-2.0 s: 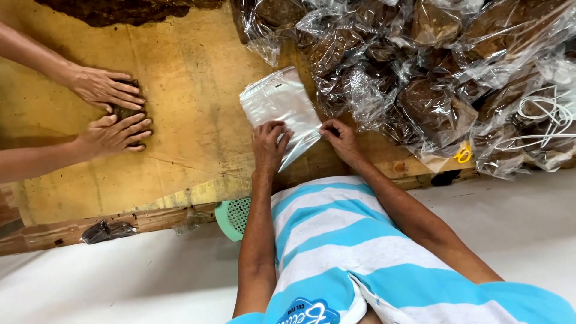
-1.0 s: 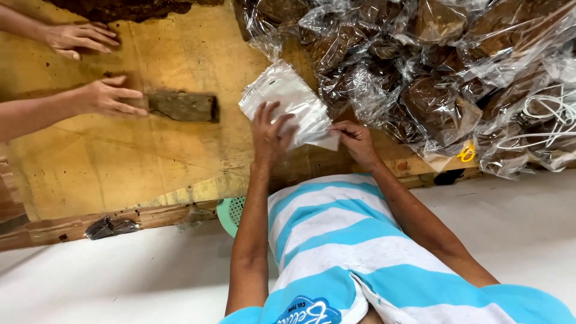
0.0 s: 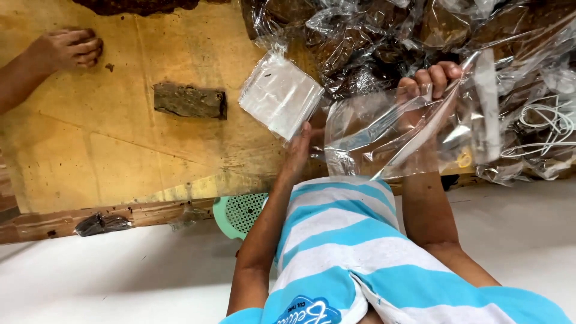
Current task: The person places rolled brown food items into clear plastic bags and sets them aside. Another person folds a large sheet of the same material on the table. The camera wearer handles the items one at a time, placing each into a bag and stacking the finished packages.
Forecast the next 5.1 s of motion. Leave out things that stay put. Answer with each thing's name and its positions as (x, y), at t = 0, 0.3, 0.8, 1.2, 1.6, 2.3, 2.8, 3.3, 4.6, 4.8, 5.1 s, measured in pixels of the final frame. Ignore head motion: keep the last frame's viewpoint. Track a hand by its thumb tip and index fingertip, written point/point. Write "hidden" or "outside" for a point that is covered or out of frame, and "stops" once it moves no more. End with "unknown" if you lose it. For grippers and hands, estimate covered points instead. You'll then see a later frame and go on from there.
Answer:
clear plastic bag: (414, 124) (407, 125) (326, 121) (318, 111) (312, 112) (329, 122) (324, 126) (319, 129) (334, 141) (329, 146) (327, 156)
clear plastic bag: hidden hidden hidden hidden hidden hidden (278, 125) (233, 68) (256, 103) (255, 109) (255, 109)
left hand: (305, 122)/(328, 132) (329, 137)/(328, 133) (279, 118)/(269, 125) (275, 115)/(274, 119) (260, 112)/(255, 114) (331, 132)/(319, 107) (310, 128)/(312, 122) (211, 76)/(216, 74) (294, 100)/(297, 76) (317, 112)/(325, 93) (341, 145)/(342, 140)
right hand: (458, 79)/(458, 73) (454, 83)/(449, 80) (402, 108)/(354, 107) (364, 106)/(358, 109) (355, 108)/(360, 113) (334, 123)/(341, 126) (341, 122)/(346, 121) (342, 125)/(343, 128) (342, 167)/(350, 170) (338, 175)/(345, 176) (344, 183)/(354, 183)

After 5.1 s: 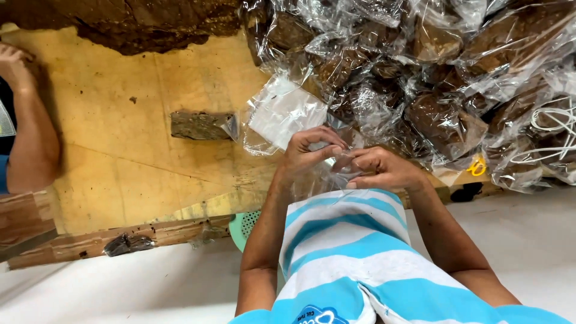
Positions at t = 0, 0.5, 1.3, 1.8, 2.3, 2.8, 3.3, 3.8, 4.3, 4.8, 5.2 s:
clear plastic bag: (328, 162) (351, 161) (339, 155) (333, 151) (338, 152) (326, 150) (325, 148) (329, 147) (335, 145) (324, 141) (328, 143)
left hand: (342, 151)/(342, 147) (354, 153)/(348, 150) (328, 130)/(330, 137) (328, 136)/(317, 125) (335, 163)/(329, 163) (292, 154)/(292, 157) (309, 150)/(307, 147) (303, 130)/(311, 141) (342, 145)/(342, 148) (308, 132)/(306, 132) (316, 140)/(310, 134)
right hand: (345, 187)/(354, 186) (357, 160)/(354, 158) (340, 138)/(340, 149) (329, 139)/(336, 138) (343, 156)/(344, 160) (317, 163)/(330, 157) (325, 139)/(325, 141) (320, 138)/(326, 129) (332, 120)/(331, 122) (336, 126)/(339, 126) (319, 149)/(330, 136)

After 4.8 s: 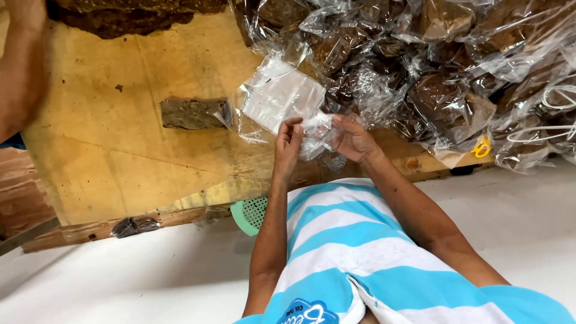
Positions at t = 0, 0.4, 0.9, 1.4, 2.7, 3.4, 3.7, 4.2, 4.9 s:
rolled brown leaf bundle: (194, 113) (194, 113) (194, 113) (194, 113) (194, 113) (194, 113) (194, 113) (197, 123) (290, 177)
clear plastic bag: (319, 135) (323, 135) (309, 125) (322, 134) (329, 113) (328, 126) (326, 128) (336, 136) (328, 137)
left hand: (301, 126)/(300, 125) (310, 133)/(304, 126) (280, 128)/(275, 127) (321, 128)/(319, 125) (328, 150)/(327, 147) (303, 116)/(303, 119) (251, 81)/(236, 65) (195, 132)/(190, 112) (300, 177)/(293, 160)
right hand: (331, 118)/(333, 119) (314, 143)/(325, 128) (313, 134)/(335, 100) (321, 124)/(324, 97) (333, 95)/(326, 88) (295, 127)/(304, 100) (310, 142)/(312, 133) (331, 153)/(319, 147) (327, 138)/(319, 126)

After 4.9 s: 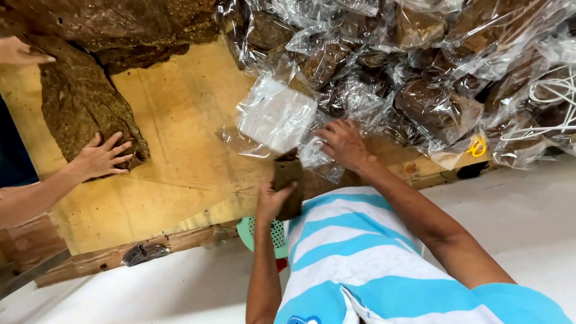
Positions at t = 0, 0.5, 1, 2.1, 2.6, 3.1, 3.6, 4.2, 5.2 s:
rolled brown leaf bundle: (288, 184) (299, 181) (293, 157) (285, 148) (289, 143) (293, 146) (299, 135) (316, 119) hidden
clear plastic bag: (324, 144) (317, 144) (304, 145) (289, 153) (290, 151) (294, 152) (299, 144) (316, 126) hidden
left hand: (299, 184)/(291, 169) (305, 173)/(299, 162) (291, 162)/(288, 152) (262, 145)/(259, 132) (273, 143)/(254, 132) (289, 147)/(277, 144) (294, 146)/(278, 133) (325, 160)/(310, 137) (330, 179)/(336, 168)
right hand: (323, 145)/(314, 134) (294, 164)/(285, 155) (299, 174)/(297, 170) (313, 212)/(317, 205) (301, 167)/(301, 160) (300, 167)/(302, 161) (299, 158)/(300, 155) (309, 133)/(311, 127) (381, 12)/outside

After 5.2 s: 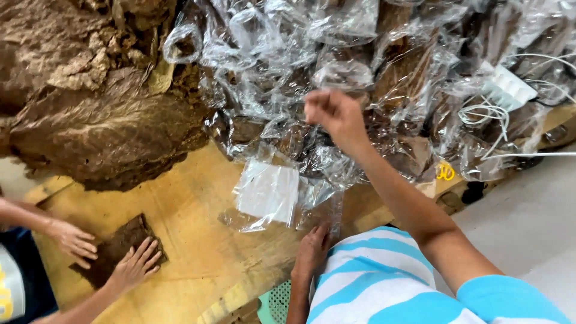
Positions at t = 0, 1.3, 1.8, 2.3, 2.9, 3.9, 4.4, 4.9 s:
clear plastic bag: (252, 205) (252, 205) (252, 205) (252, 205) (252, 205) (280, 231) (305, 228) (311, 222)
right hand: (311, 108)/(308, 101) (503, 216)/(484, 222) unknown

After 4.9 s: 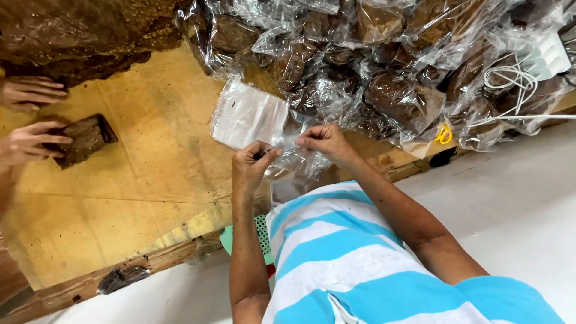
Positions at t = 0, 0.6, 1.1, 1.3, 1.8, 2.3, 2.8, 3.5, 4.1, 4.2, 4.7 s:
clear plastic bag: (295, 164) (296, 165) (300, 159) (298, 150) (294, 151) (274, 124) (208, 138) (239, 171) (240, 169) (241, 162) (261, 162)
left hand: (283, 151)/(277, 154) (283, 146)/(280, 147) (288, 157)/(282, 151) (279, 165)/(274, 162) (268, 153)/(265, 157) (238, 138)/(241, 140) (195, 163)/(200, 160) (271, 175)/(271, 166) (258, 165)/(255, 169) (253, 169)/(250, 172) (256, 162)/(251, 165)
right hand: (296, 141)/(296, 142) (317, 119)/(300, 130) (308, 124)/(309, 125) (312, 118)/(316, 123) (308, 113)/(311, 115) (325, 86)/(309, 91) (274, 144)/(270, 139) (270, 154)/(276, 151) (275, 148)/(278, 154) (275, 143)/(279, 152) (271, 149)/(280, 146)

